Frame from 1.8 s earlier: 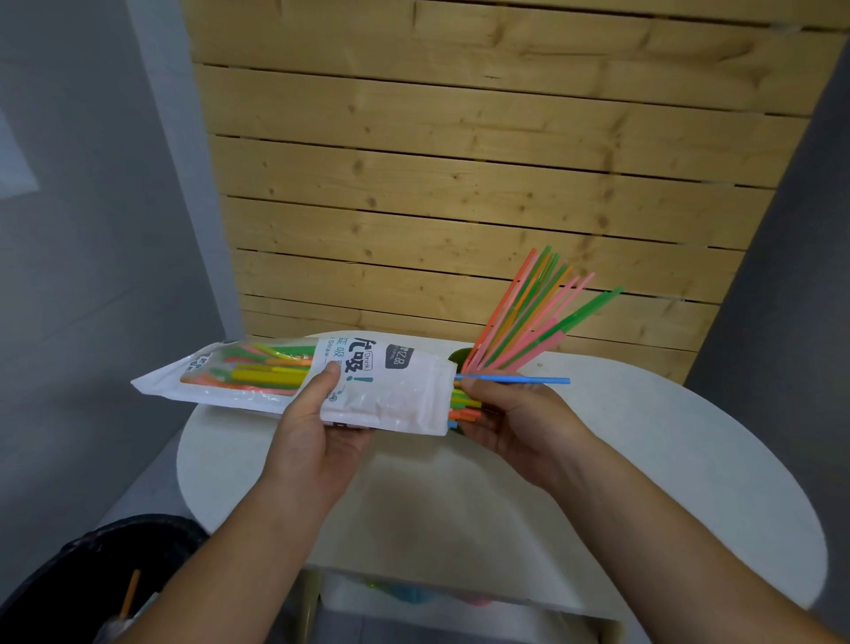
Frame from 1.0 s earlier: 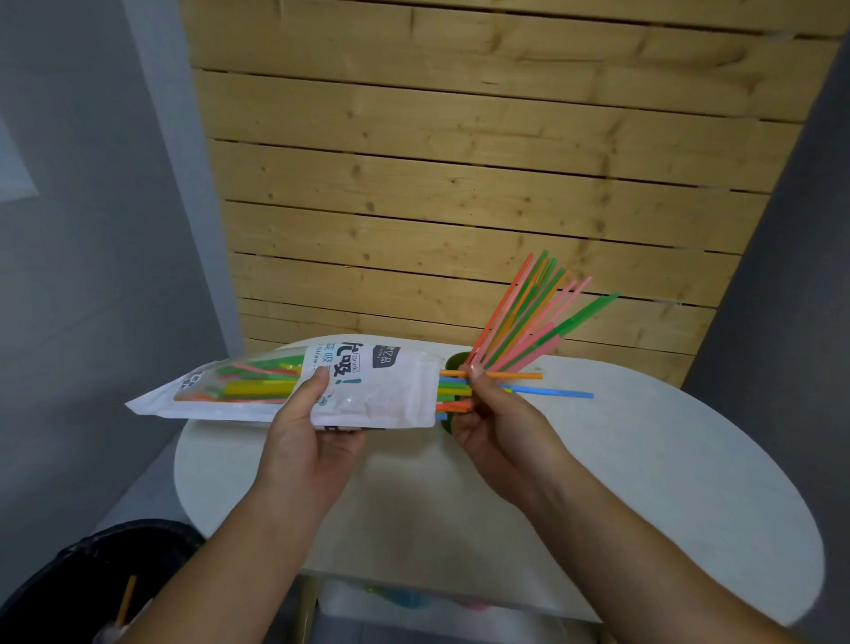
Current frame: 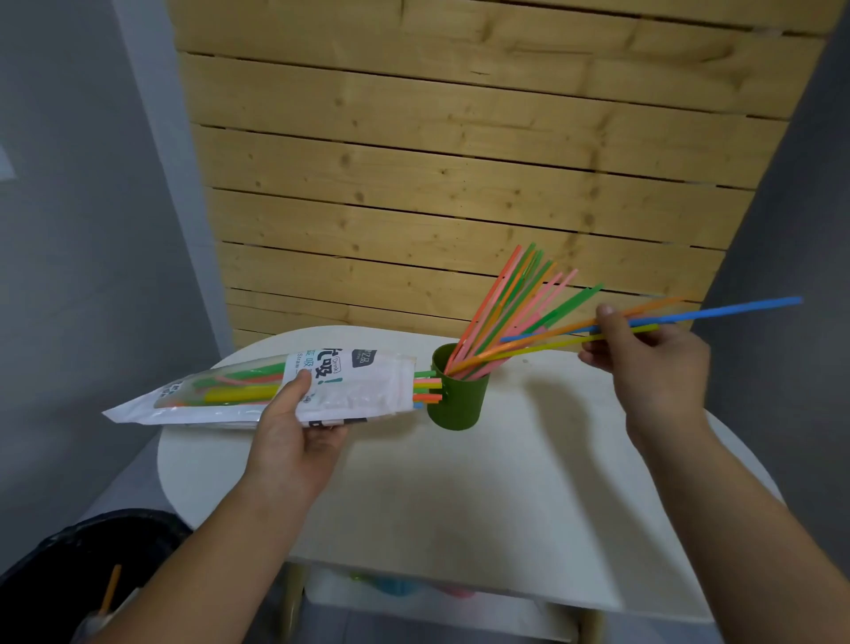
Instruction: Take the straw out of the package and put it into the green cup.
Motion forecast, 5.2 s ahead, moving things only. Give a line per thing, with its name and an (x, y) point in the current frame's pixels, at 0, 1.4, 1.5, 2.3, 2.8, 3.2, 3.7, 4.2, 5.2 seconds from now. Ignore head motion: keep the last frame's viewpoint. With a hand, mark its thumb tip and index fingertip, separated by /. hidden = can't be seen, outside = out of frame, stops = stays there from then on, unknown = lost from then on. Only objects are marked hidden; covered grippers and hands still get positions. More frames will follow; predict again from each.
white plastic straw package: (270, 390) (276, 387) (275, 386) (282, 383) (282, 381) (256, 382) (264, 381) (237, 393) (279, 393)
bunch of blue, orange and yellow straws: (608, 328) (521, 324) (511, 330) (502, 359) (502, 359) (502, 359) (502, 359) (502, 359) hidden
bunch of green, pink and yellow straws: hidden hidden hidden (439, 389) (430, 388) (413, 376) (410, 373) (484, 351) (520, 338)
left hand: (322, 368)/(325, 357) (322, 365)/(321, 353) (323, 364)/(322, 352) (332, 361)/(330, 346) (331, 358)/(332, 345) (308, 355)/(310, 344) (312, 356)/(315, 345) (293, 368)/(293, 355) (329, 374)/(327, 361)
right hand: (608, 305)/(599, 324) (500, 329)/(498, 342) (493, 333)/(503, 340) (488, 362)/(464, 398) (439, 379)/(432, 380) (476, 360)/(467, 372) (435, 364)/(425, 380) (547, 328)/(524, 338) (543, 306)/(538, 329)

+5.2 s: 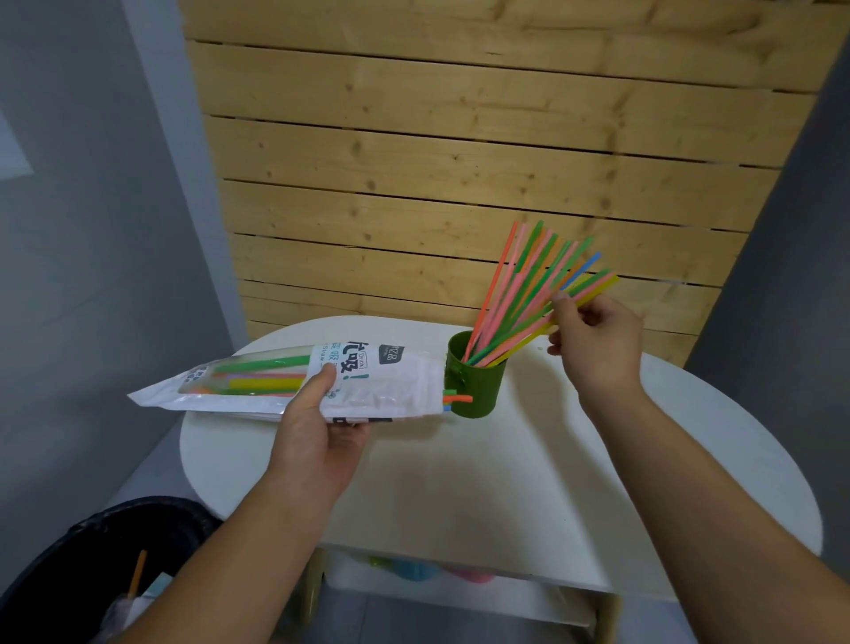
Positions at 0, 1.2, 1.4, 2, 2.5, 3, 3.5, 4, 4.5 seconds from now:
white plastic straw package: (297, 381) (307, 372) (293, 371) (310, 375) (305, 379) (279, 387) (280, 390) (288, 387) (297, 384)
bunch of red, orange and green straws: (454, 397) (465, 389) (462, 381) (468, 375) (469, 360) (541, 352) (616, 333) (550, 318) (530, 314)
right hand: (562, 291)/(557, 314) (461, 391)/(453, 393) (485, 376)/(481, 373) (475, 349)/(454, 386) (484, 335)/(468, 345) (593, 328)/(578, 334) (656, 302)/(632, 323) (563, 290)/(554, 310) (527, 303)/(527, 309)

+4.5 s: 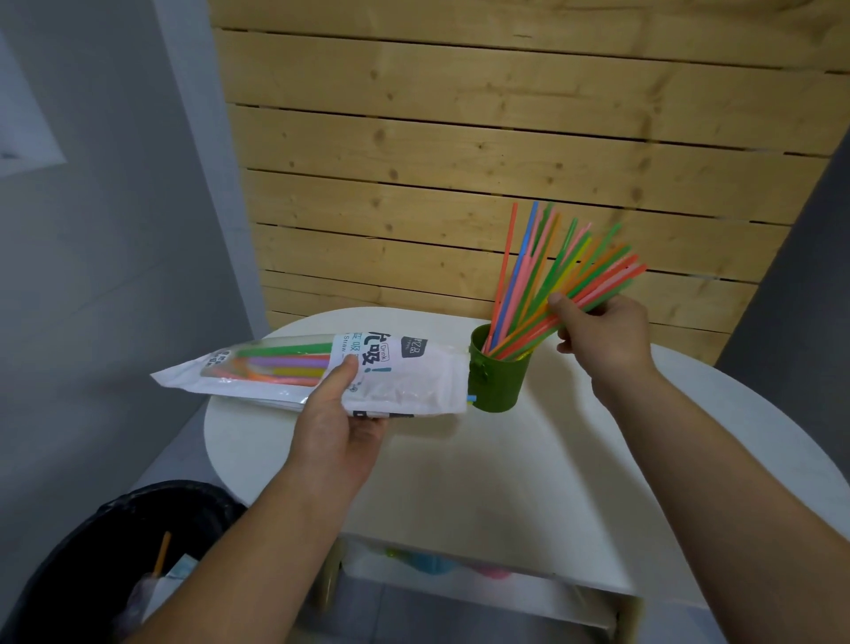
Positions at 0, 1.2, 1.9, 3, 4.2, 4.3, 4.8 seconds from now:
white plastic straw package: (320, 373) (335, 359) (335, 364) (325, 370) (312, 375) stops
bunch of red, orange and green straws: (560, 307) (573, 320) (573, 320) (573, 320) hidden hidden hidden
bunch of yellow, purple and red straws: hidden (531, 382) (522, 387) (502, 370) (612, 335) (601, 329) (555, 329)
left hand: (368, 354)/(365, 342) (394, 346)/(398, 331) (391, 349)/(397, 337) (376, 351)/(369, 337) (364, 357)/(356, 343) (366, 358)/(359, 344) (368, 360)/(363, 346)
right hand: (555, 295)/(555, 302) (526, 360)/(495, 365) (511, 355)/(502, 373) (507, 349)/(480, 352) (628, 300)/(613, 326) (618, 290)/(602, 319) (551, 300)/(548, 317)

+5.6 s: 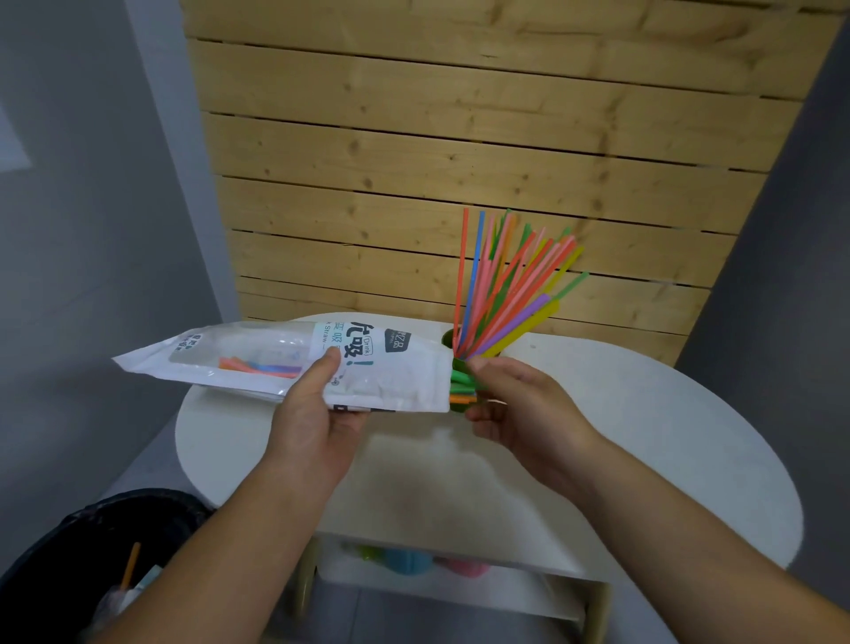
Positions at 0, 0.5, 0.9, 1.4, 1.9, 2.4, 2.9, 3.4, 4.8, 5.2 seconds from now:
white plastic straw package: (295, 363) (293, 367) (289, 369) (298, 371) (296, 370) (298, 371) (284, 371) (278, 373) (284, 375) (288, 375)
thick bunch of green, purple, pink and orange straws: (460, 386) (457, 376) (449, 374) (455, 363) (456, 358) (462, 356) (484, 345) (537, 347) (585, 314) (564, 320)
left hand: (351, 347)/(349, 333) (347, 353)/(342, 341) (343, 354)/(337, 341) (349, 357)/(341, 346) (346, 355)/(344, 341) (346, 356)/(340, 343) (335, 353)/(331, 341) (332, 353)/(329, 343) (337, 358)/(331, 346) (341, 357)/(333, 346)
right hand: (470, 361)/(459, 374) (487, 369)/(483, 369) (464, 365)/(446, 386) (477, 340)/(454, 348) (482, 329)/(463, 340) (489, 324)/(474, 332) (530, 311)/(514, 325) (600, 316)/(584, 333) (640, 270)/(624, 295) (604, 280)/(592, 300)

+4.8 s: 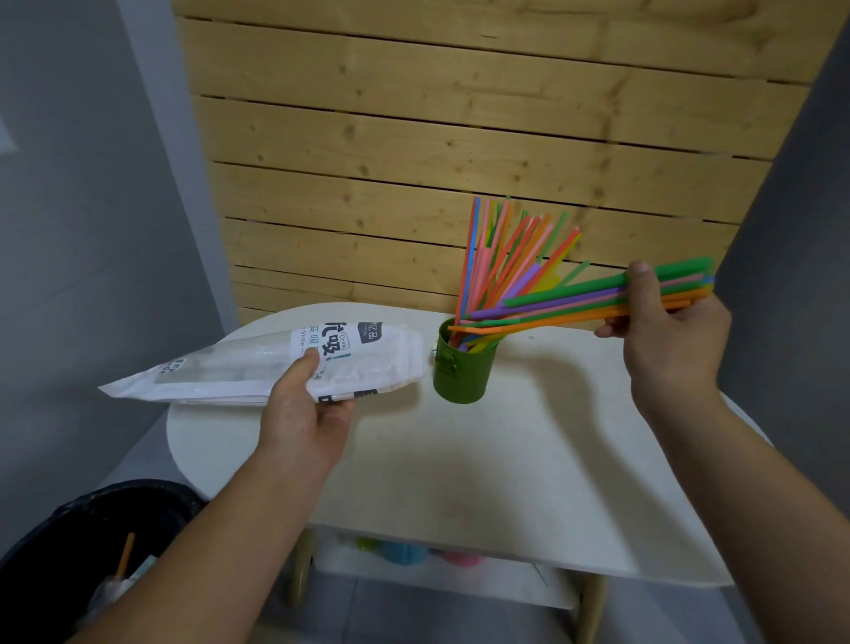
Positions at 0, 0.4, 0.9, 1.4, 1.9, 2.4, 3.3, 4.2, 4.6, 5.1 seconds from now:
white plastic straw package: (276, 365) (281, 365) (284, 368) (281, 367) (284, 368) (304, 357) (307, 289) (285, 280) (261, 271) (226, 305)
thick bunch of green, purple, pink and orange straws: (584, 303) (563, 309) (532, 298) (516, 306) (516, 305) (522, 305) stops
bunch of green, yellow and orange straws: hidden hidden hidden hidden hidden (245, 353) (281, 295) (267, 302) (297, 320) (441, 366)
left hand: (331, 348)/(325, 336) (334, 347)/(327, 336) (335, 350)/(329, 338) (336, 352)/(331, 339) (336, 350)/(332, 338) (355, 346)/(363, 329) (406, 361)/(384, 310) (378, 344)/(382, 307) (362, 341)/(372, 306) (314, 317)/(327, 294)
right hand: (642, 258)/(625, 283) (605, 268)/(592, 289) (549, 255)/(548, 278) (512, 279)/(514, 287) (488, 304)/(492, 309) (492, 310)/(500, 309) (466, 396)/(424, 378) (454, 367)/(426, 370) (447, 368)/(424, 379) (462, 353)/(456, 359)

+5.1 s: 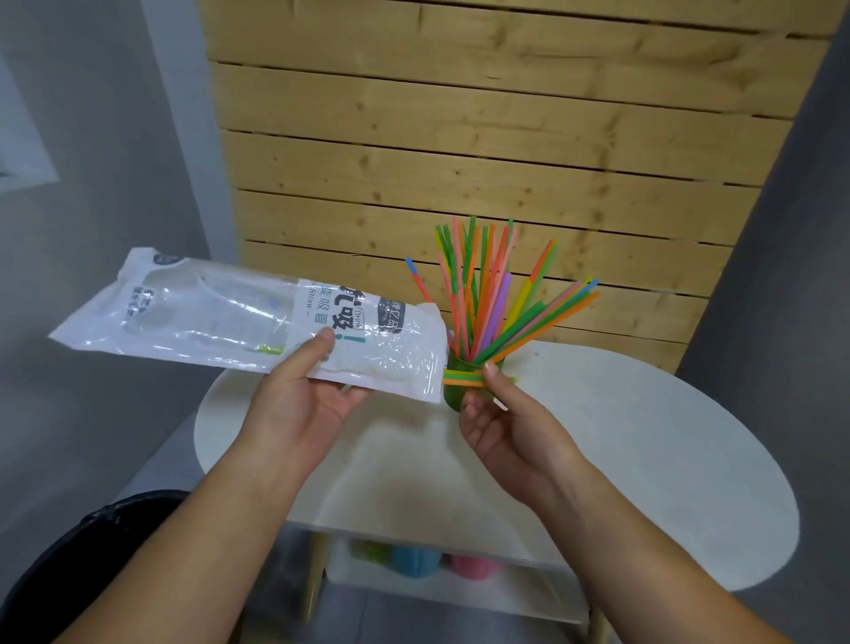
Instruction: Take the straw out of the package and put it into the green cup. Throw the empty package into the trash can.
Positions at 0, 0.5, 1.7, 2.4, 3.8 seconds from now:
white plastic straw package: (260, 323) (289, 347) (285, 377) (296, 373) (104, 629)
bunch of green, yellow and orange straws: (454, 378) (466, 368) (539, 326) (516, 317) hidden
left hand: (339, 334)/(349, 313) (354, 346)/(361, 324) (344, 361)/(345, 346) (353, 362)/(350, 346) (102, 625)/outside
right hand: (474, 367)/(468, 372) (474, 358)/(449, 372) (550, 309)/(538, 329) (513, 320)/(521, 329) (173, 548)/(183, 596)

